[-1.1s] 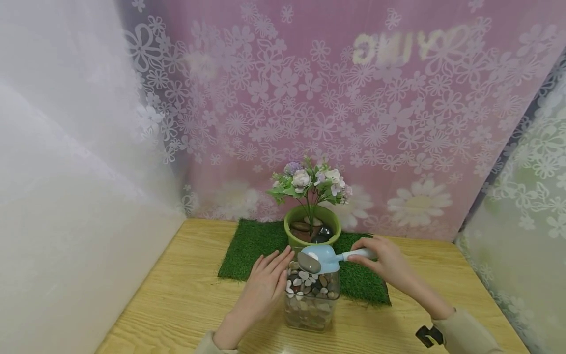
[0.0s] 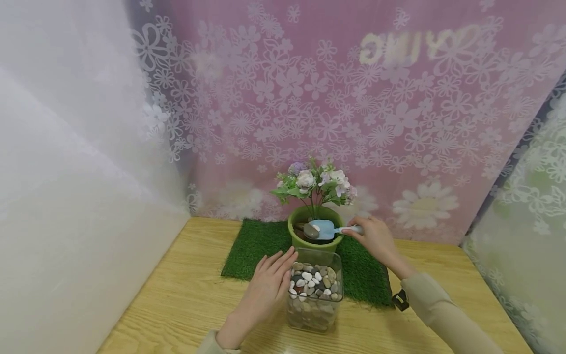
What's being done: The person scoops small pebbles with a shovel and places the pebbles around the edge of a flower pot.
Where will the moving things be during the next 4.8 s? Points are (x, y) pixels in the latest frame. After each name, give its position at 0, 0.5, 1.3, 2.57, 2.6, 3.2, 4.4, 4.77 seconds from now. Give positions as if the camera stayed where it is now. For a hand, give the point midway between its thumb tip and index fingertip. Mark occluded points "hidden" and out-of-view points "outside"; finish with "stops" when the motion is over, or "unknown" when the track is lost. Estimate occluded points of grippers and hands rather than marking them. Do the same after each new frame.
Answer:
light blue toy shovel: (332, 231) (325, 234) (325, 229) (339, 224) (340, 226) (348, 239) (329, 264) (324, 265)
right hand: (351, 231) (343, 231) (344, 222) (370, 226) (371, 227) (383, 237) (350, 252) (343, 254)

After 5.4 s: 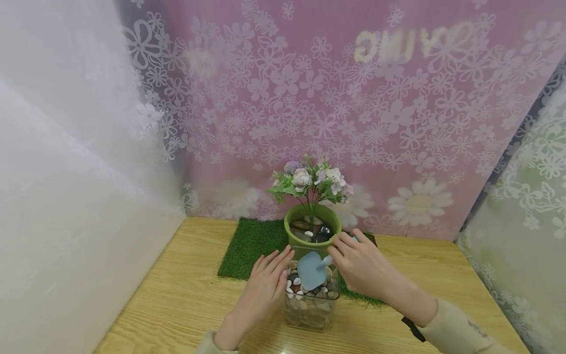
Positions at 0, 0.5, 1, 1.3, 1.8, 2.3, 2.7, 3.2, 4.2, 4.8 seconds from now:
light blue toy shovel: (319, 266) (318, 275) (318, 277) (315, 278) (318, 276) (326, 272) (331, 272) (338, 249) (318, 222) (312, 217)
small white pebble: hidden hidden hidden (295, 287) (295, 282) (303, 276) (308, 274) (315, 247) (301, 223) (296, 224)
right hand: (338, 254) (338, 264) (340, 269) (336, 269) (342, 269) (353, 267) (359, 268) (367, 249) (341, 219) (331, 213)

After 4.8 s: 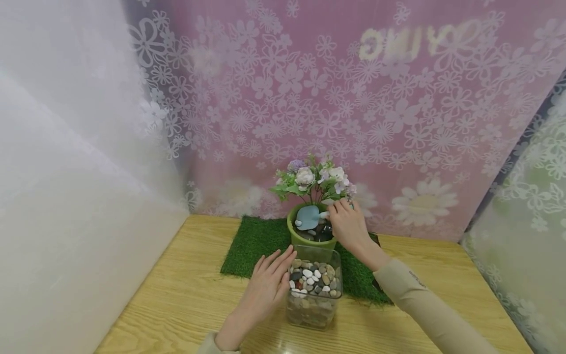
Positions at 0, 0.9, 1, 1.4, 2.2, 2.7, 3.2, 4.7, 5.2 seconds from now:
light blue toy shovel: (315, 216) (322, 216) (326, 219) (337, 231) (329, 262) (320, 265) (317, 263) (321, 272) (320, 273)
right hand: (334, 212) (348, 214) (352, 217) (366, 229) (347, 249) (339, 250) (332, 248) (340, 260) (341, 263)

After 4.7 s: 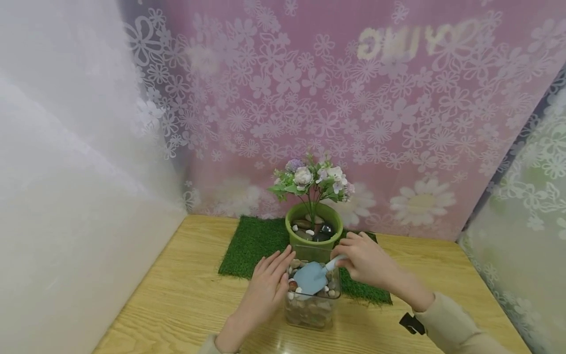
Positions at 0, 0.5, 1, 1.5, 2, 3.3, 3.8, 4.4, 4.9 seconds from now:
light blue toy shovel: (319, 272) (319, 273) (316, 274) (318, 271) (322, 270) (344, 248) (349, 226) (342, 223) (342, 217)
scoop of red and white pebbles: (294, 287) (294, 282) (294, 281) (293, 279) (297, 270) (321, 243) (329, 222) (318, 228) (314, 230)
right hand: (339, 260) (340, 263) (336, 264) (339, 263) (344, 263) (372, 246) (375, 226) (362, 220) (363, 213)

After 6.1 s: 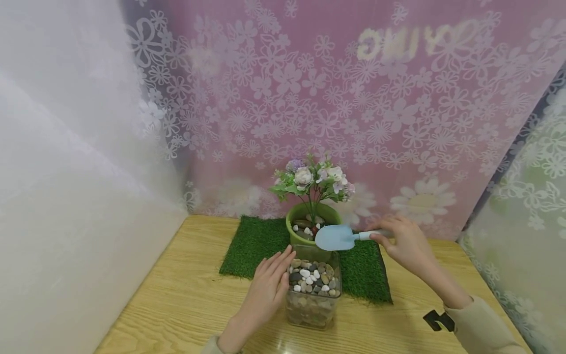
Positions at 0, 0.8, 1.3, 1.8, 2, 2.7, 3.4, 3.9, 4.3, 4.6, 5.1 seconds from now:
light blue toy shovel: (346, 237) (337, 258) (335, 261) (327, 267) (328, 268) (326, 270) (329, 268) (336, 269) (336, 269) (335, 260) (339, 235)
scoop of white, tan and dark gray pebbles: hidden hidden hidden (304, 277) (305, 275) (300, 272) (302, 268) (307, 267) (307, 266) (309, 255) (314, 229)
right hand: (374, 233) (357, 249) (351, 250) (345, 257) (347, 258) (347, 262) (357, 265) (364, 268) (364, 268) (365, 259) (367, 237)

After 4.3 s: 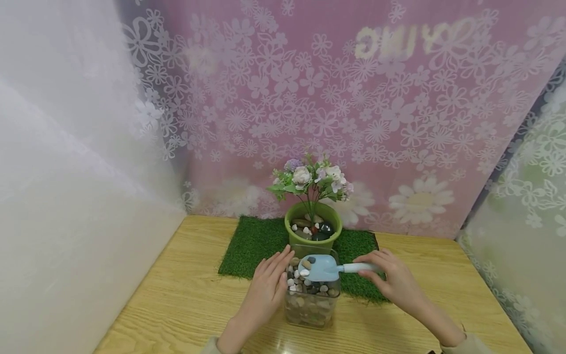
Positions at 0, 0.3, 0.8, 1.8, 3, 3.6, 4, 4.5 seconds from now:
light blue toy shovel: (334, 268) (334, 260) (338, 234) (318, 227) (318, 214) (334, 217) (339, 233) (334, 256)
scoop of white, tan and dark gray pebbles: (306, 265) (308, 255) (313, 228) (302, 228) (299, 233) stops
right hand: (363, 267) (364, 259) (365, 236) (339, 226) (338, 212) (361, 218) (370, 229) (362, 246)

